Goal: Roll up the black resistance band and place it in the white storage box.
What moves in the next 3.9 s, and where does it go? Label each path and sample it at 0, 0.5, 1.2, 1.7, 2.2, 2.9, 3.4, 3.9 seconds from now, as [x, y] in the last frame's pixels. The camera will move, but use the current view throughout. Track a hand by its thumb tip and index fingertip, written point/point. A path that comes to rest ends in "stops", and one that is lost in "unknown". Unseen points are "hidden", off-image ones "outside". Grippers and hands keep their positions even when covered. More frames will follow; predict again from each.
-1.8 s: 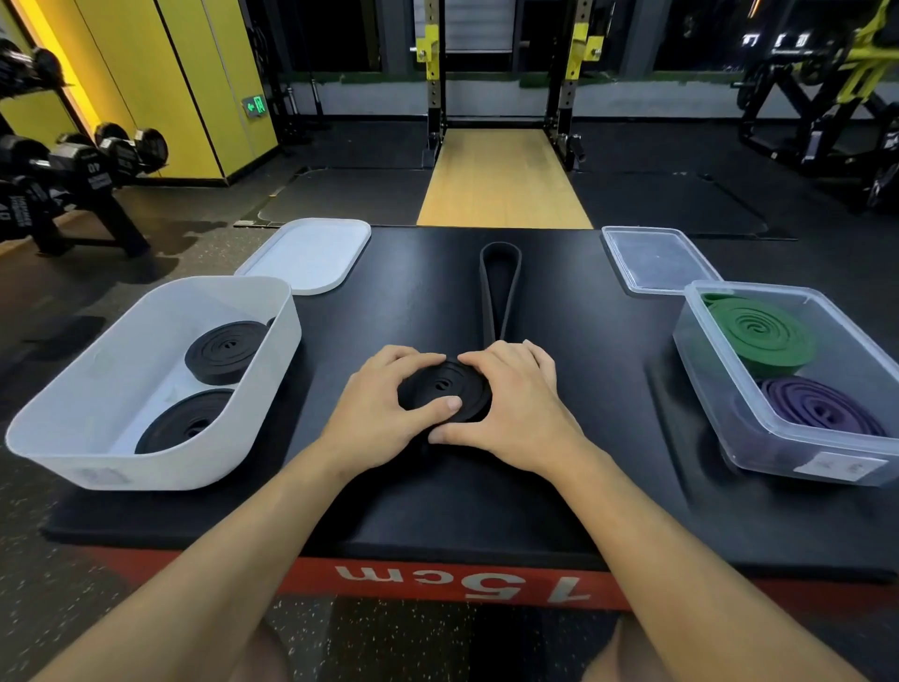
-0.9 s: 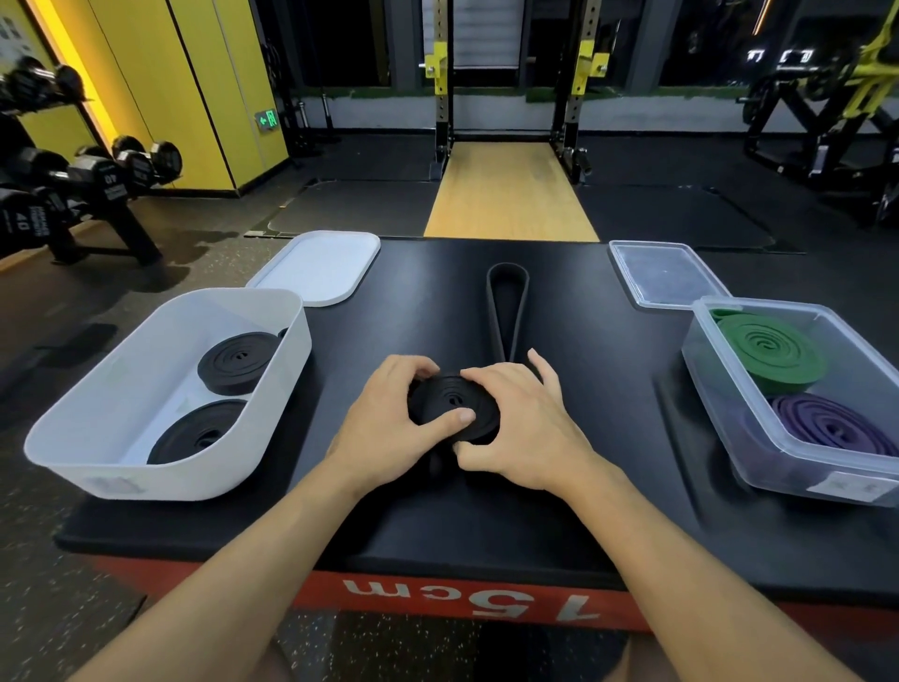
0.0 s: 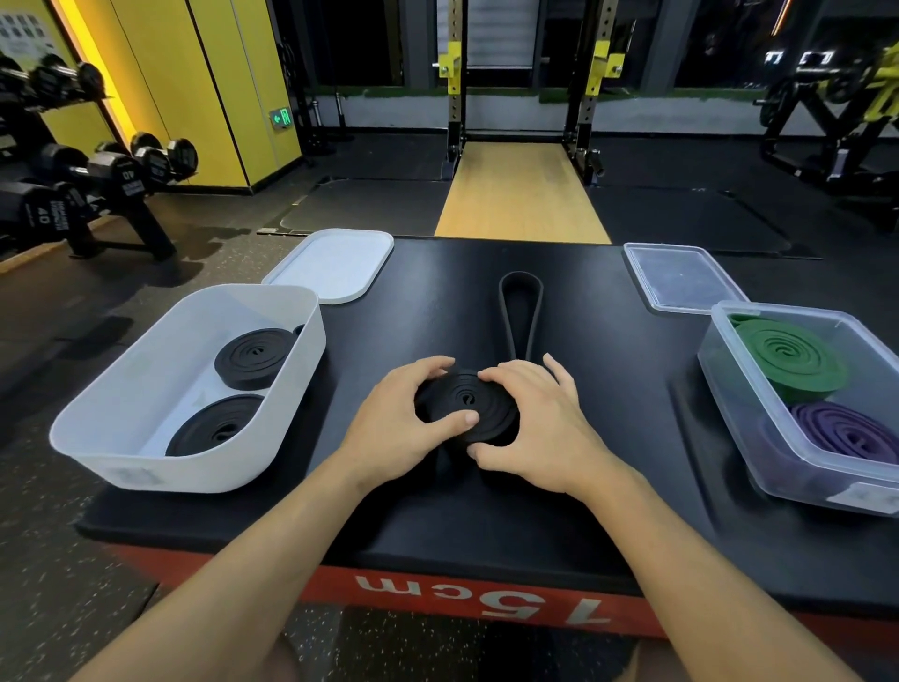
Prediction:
right hand: [471, 446]/[477, 373] [455, 449]/[489, 380] [481, 447]/[476, 368] [449, 445]/[492, 371] [489, 444]/[475, 369] [454, 440]/[494, 383] [499, 452]/[494, 381] [470, 449]/[493, 368]

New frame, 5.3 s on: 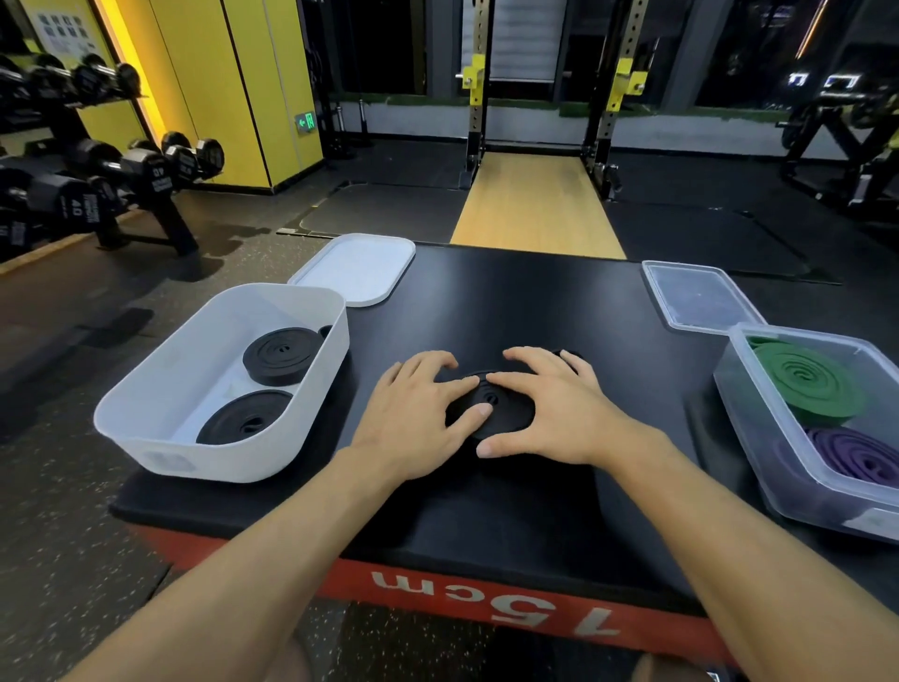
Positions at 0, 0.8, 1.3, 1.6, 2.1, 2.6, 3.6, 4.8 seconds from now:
black resistance band: [494, 406] [477, 395] [484, 399] [486, 399] [485, 398] [479, 391] [489, 400] [500, 411]
left hand: [483, 404]/[474, 376] [466, 401]/[450, 368] [461, 403]/[471, 384] [464, 402]/[472, 384] [465, 402]/[472, 382] [465, 398]/[457, 341] [479, 368]/[499, 365] [502, 470]/[495, 370]
right hand: [477, 447]/[485, 371] [437, 441]/[508, 394] [526, 423]/[500, 369] [528, 417]/[539, 350] [523, 392]/[521, 367] [470, 384]/[509, 363] [458, 446]/[496, 372] [497, 465]/[493, 368]

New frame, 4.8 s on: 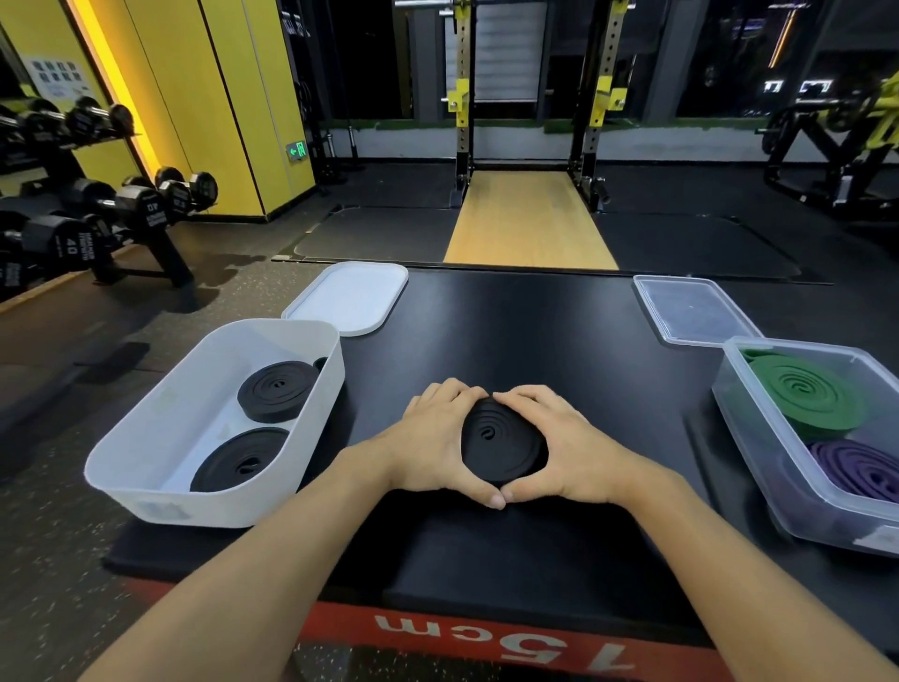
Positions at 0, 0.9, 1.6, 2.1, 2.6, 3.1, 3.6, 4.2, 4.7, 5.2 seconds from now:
black resistance band: [499, 439] [391, 374] [242, 423] [247, 437] [248, 442] [245, 442] [243, 453] [391, 431] stops
white storage box: [225, 422] [225, 422] [255, 420] [251, 421] [245, 422] [244, 422] [267, 421] [399, 409] [426, 413] [430, 426]
left hand: [504, 501]/[492, 397] [419, 442]/[368, 349] [277, 454]/[222, 430] [277, 446]/[204, 443] [281, 448]/[227, 439] [288, 448]/[212, 426] [256, 421]/[203, 432] [378, 398]/[377, 410] [389, 327]/[392, 337] [355, 318]/[361, 306]
right hand: [499, 497]/[490, 395] [437, 432]/[418, 337] [305, 439]/[280, 409] [302, 441]/[283, 412] [302, 441]/[286, 416] [301, 439]/[284, 415] [319, 416]/[303, 428] [477, 384]/[457, 407] [464, 372]/[492, 382] [415, 325]/[411, 335]

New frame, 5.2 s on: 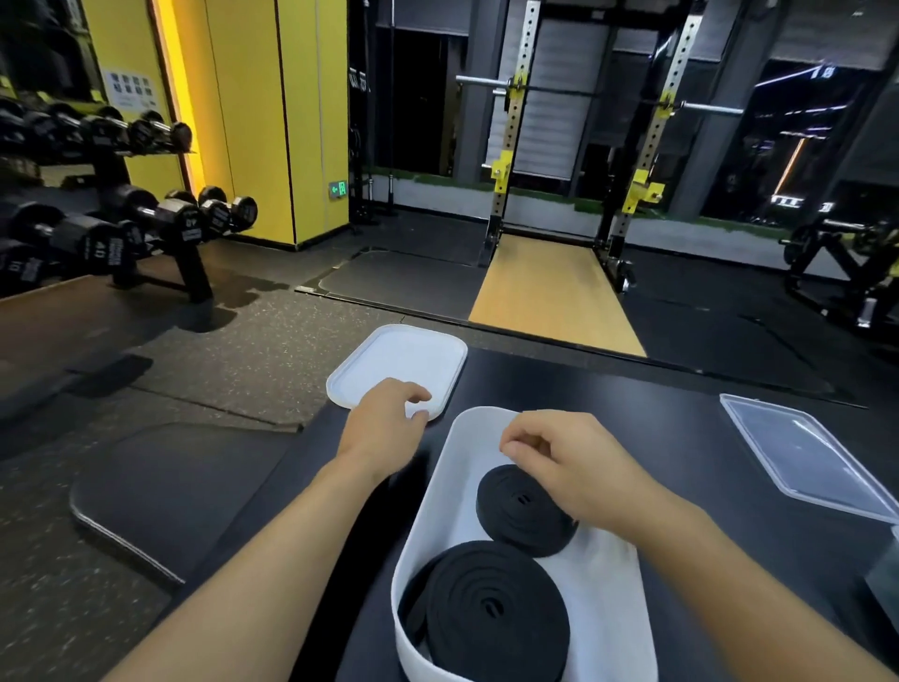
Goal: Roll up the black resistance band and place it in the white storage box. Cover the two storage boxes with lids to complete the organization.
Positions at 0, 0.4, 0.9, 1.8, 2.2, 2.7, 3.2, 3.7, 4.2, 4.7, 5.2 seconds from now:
white box lid: [399, 368] [397, 373] [449, 351] [522, 464] [523, 536] [522, 541] [528, 545] [524, 549] [524, 549] [511, 549] [511, 549]
left hand: [419, 407]/[425, 392] [409, 411]/[414, 419] [387, 333]/[398, 342] [444, 414]/[446, 429] [434, 477]/[460, 486] [416, 500]/[400, 529] [527, 486]/[515, 473] [569, 477]/[556, 445] [577, 485]/[561, 440] [501, 413]/[494, 431] [498, 409]/[503, 405]
right hand: [510, 443]/[505, 456] [480, 437]/[473, 438] [473, 402]/[479, 363] [611, 460]/[621, 418] [618, 536]/[624, 485] [595, 525]/[608, 476] [579, 504]/[600, 473] [580, 443]/[585, 441] [589, 428]/[593, 450] [594, 430]/[625, 457] [600, 431]/[609, 456]

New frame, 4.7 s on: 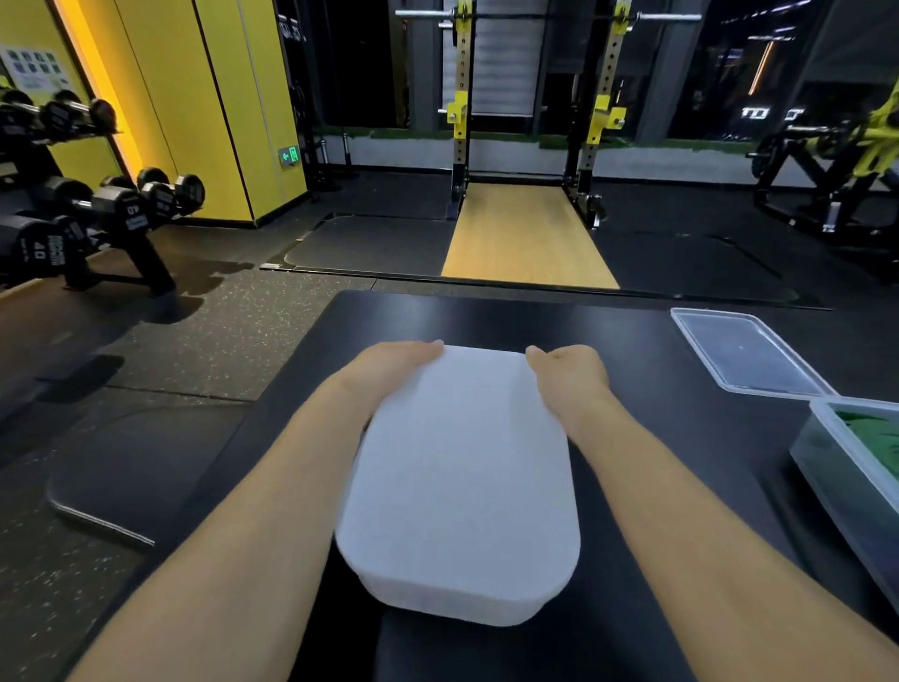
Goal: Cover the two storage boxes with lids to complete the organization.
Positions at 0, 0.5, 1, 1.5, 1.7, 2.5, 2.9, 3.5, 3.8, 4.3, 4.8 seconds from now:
clear storage box: [857, 478] [857, 478] [857, 478] [857, 478] [857, 478] [887, 530] [859, 529] [731, 516] [703, 514] [715, 519] [731, 517]
clear box lid: [749, 353] [749, 353] [749, 353] [749, 353] [749, 353] [749, 353] [749, 353] [749, 353] [749, 353] [751, 354] [769, 386]
left hand: [445, 350]/[442, 368] [442, 347]/[449, 343] [428, 423]/[413, 375] [435, 421]/[421, 381] [448, 418]/[458, 390] outside outside [753, 501]/[775, 433] [668, 466]/[688, 415] [654, 443]/[652, 392] [652, 444]/[642, 393]
right hand: [536, 354]/[562, 373] [542, 354]/[549, 375] [506, 423]/[535, 379] [505, 422]/[533, 383] [549, 429]/[549, 390] outside outside [890, 497]/[839, 462] [815, 437]/[799, 442] [744, 414]/[738, 393] [788, 432]/[805, 447]

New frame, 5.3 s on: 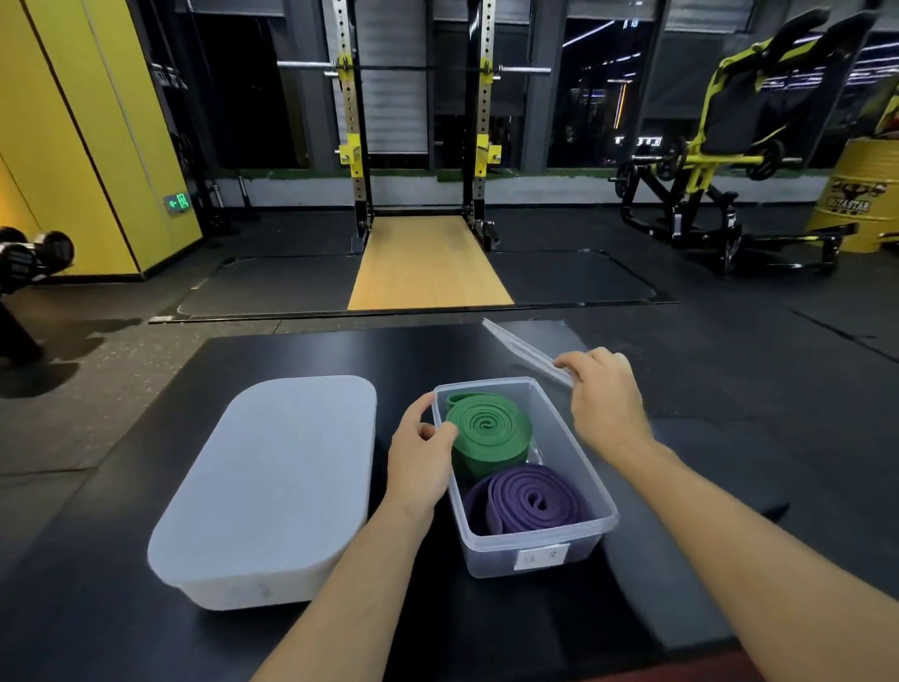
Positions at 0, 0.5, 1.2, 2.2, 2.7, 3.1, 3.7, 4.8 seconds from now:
clear box lid: [530, 353] [454, 308] [521, 444] [516, 451] [517, 458] [526, 463] [521, 463] [511, 435]
left hand: [451, 425]/[443, 390] [435, 376]/[448, 371] [456, 414]/[483, 411] [440, 417]/[450, 424] [435, 381]/[438, 409] [431, 384]/[440, 395] [430, 380]/[440, 409] [459, 463]/[451, 466]
right hand: [588, 380]/[560, 362] [540, 336]/[527, 312] [572, 432]/[575, 437] [564, 430]/[567, 432] [552, 401]/[555, 420] [524, 361]/[521, 395] [529, 365]/[552, 390] [581, 441]/[583, 459]

